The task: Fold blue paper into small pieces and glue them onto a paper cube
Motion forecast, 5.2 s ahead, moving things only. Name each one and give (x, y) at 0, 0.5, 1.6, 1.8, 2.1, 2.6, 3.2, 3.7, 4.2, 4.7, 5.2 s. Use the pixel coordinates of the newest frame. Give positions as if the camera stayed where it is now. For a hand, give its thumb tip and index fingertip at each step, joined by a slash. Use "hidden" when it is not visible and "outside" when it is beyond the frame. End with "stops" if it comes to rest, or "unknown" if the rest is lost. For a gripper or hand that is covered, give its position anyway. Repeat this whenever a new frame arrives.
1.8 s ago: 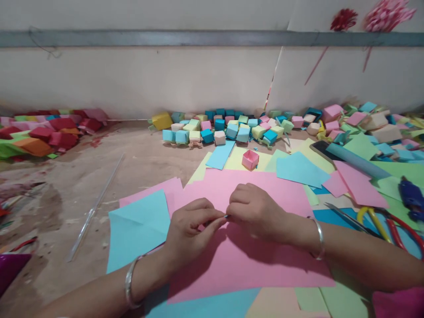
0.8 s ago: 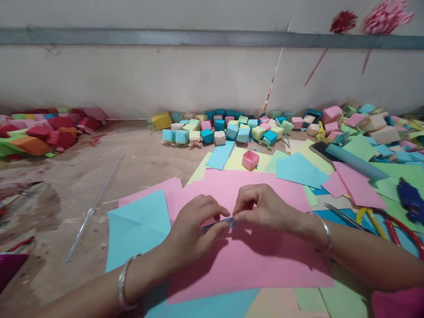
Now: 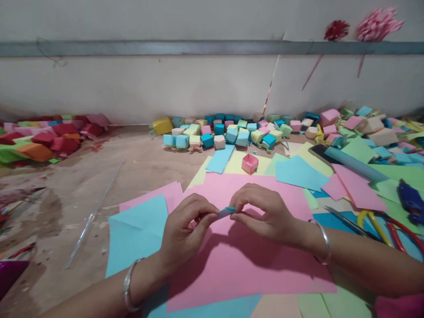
small folded light blue paper: (226, 212) (221, 225) (227, 203) (227, 206) (229, 210) (225, 212) (229, 210) stops
left hand: (213, 213)/(216, 219) (225, 214)/(220, 221) (208, 208)/(217, 207) (211, 211)/(218, 216) (210, 222)/(216, 228) (215, 223)/(217, 230) (228, 237)/(221, 219) (228, 243)/(218, 224) (226, 246)/(215, 229) (220, 219)/(213, 220) (218, 217)/(213, 225)
right hand: (233, 214)/(238, 217) (236, 217)/(229, 204) (244, 194)/(238, 203) (244, 190)/(242, 202) (244, 202)/(248, 209) (240, 219)/(236, 222) (254, 225)/(252, 227) (238, 230)/(228, 220) (261, 230)/(262, 245) (255, 221)/(253, 228) (250, 208)/(252, 207)

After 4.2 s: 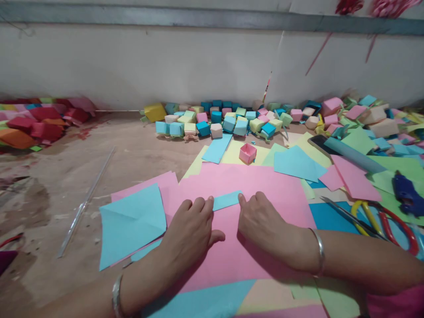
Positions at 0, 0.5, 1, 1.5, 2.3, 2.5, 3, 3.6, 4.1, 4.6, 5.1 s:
left hand: (222, 235)/(210, 219) (216, 209)/(209, 210) (214, 208)/(208, 215) (211, 201)/(206, 211) (215, 203)/(216, 202) (223, 220)/(216, 202) (224, 223)/(215, 203) (223, 221)/(214, 203) (222, 218)/(218, 208) (211, 217)/(219, 215) (226, 228)/(215, 225)
right hand: (257, 220)/(257, 234) (251, 211)/(249, 218) (246, 198)/(249, 197) (236, 189)/(236, 176) (246, 196)/(240, 201) (255, 208)/(252, 218) (259, 224)/(247, 222) (249, 228)/(229, 209) (261, 216)/(251, 203) (262, 216)/(249, 204) (262, 217)/(256, 217)

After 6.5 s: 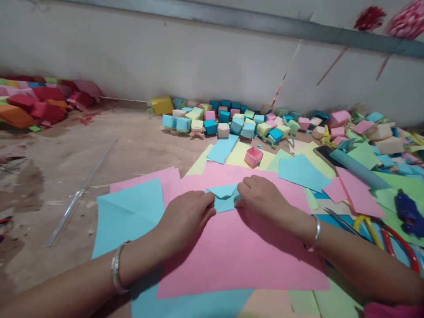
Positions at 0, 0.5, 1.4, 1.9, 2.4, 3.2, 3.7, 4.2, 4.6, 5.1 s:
left hand: (211, 209)/(205, 216) (211, 210)/(204, 216) (193, 212)/(198, 219) unknown
right hand: (240, 198)/(245, 201) (256, 232)/(254, 233) (250, 191)/(246, 197) (241, 196)/(241, 197) (247, 192)/(245, 190) (233, 203)/(235, 211) (236, 203)/(234, 197) (234, 200)/(240, 196) (236, 230)/(234, 227) (269, 221)/(264, 226)

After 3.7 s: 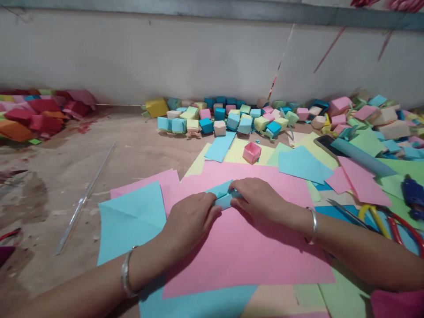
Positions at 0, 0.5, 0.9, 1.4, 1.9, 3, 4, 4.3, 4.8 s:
small folded light blue paper: (223, 195) (224, 195) (226, 193) (227, 195) (223, 197) (233, 219) (223, 218) (221, 229) (211, 232)
left hand: (216, 208)/(211, 212) (215, 209)/(209, 208) (217, 207)/(207, 214) (213, 208)/(206, 215) (194, 216)/(200, 223) (211, 206)/(215, 213) (232, 218)/(227, 205) (227, 208)/(228, 208) (219, 198)/(222, 200)
right hand: (236, 200)/(234, 194) (234, 197)/(239, 193) (238, 227)/(235, 224) (270, 216)/(266, 222) (242, 222)/(241, 224) (244, 207)/(248, 214) (235, 205)/(237, 208) (233, 210)/(229, 215) (230, 217)/(226, 221)

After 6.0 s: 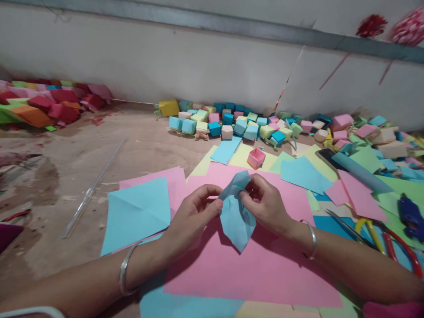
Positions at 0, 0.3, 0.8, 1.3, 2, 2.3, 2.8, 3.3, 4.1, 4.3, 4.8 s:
small folded light blue paper: (237, 213) (243, 213) (240, 222) (238, 228) (239, 236) (239, 242) (232, 234) (225, 244) stops
left hand: (228, 201)/(225, 197) (235, 217)/(234, 202) (230, 212)/(230, 207) (230, 215)/(227, 212) (233, 213)/(240, 225) (234, 217)/(240, 229) (234, 206)/(240, 215) (225, 212)/(227, 215) (213, 214)/(225, 216) (213, 220)/(225, 223) (225, 217)/(230, 219)
right hand: (243, 195)/(243, 193) (242, 195)/(239, 196) (243, 202)/(238, 204) (242, 211)/(231, 211) (246, 216)/(230, 212) (244, 216)/(233, 221) (244, 208)/(239, 201) (238, 217)/(238, 221) (246, 216)/(238, 220) (246, 218)/(238, 223) (239, 217)/(235, 225)

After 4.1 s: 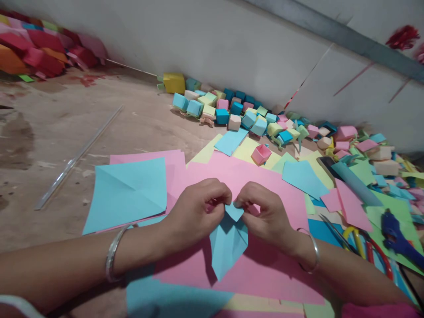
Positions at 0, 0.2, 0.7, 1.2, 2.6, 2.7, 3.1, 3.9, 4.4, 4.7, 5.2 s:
small folded light blue paper: (229, 238) (228, 240) (226, 239) (228, 234) (226, 239) (230, 244) (222, 245) (231, 239) (221, 230) (235, 180) (232, 180)
left hand: (214, 205)/(227, 208) (214, 211)/(226, 216) (226, 209)/(230, 212) (223, 203)/(229, 204) (222, 212)/(223, 216) (227, 218)/(226, 222) (215, 216)/(214, 225) (237, 215)/(241, 206) (229, 181)/(253, 202) (223, 185)/(229, 183) (237, 202)/(235, 189)
right hand: (248, 211)/(241, 214) (248, 213)/(241, 217) (241, 211)/(237, 219) (246, 220)/(227, 196) (244, 212)/(238, 224) (244, 214)/(239, 225) (241, 220)/(235, 230) (243, 212)/(245, 221) (246, 205)/(235, 207) (244, 187)/(240, 184) (242, 189)/(249, 208)

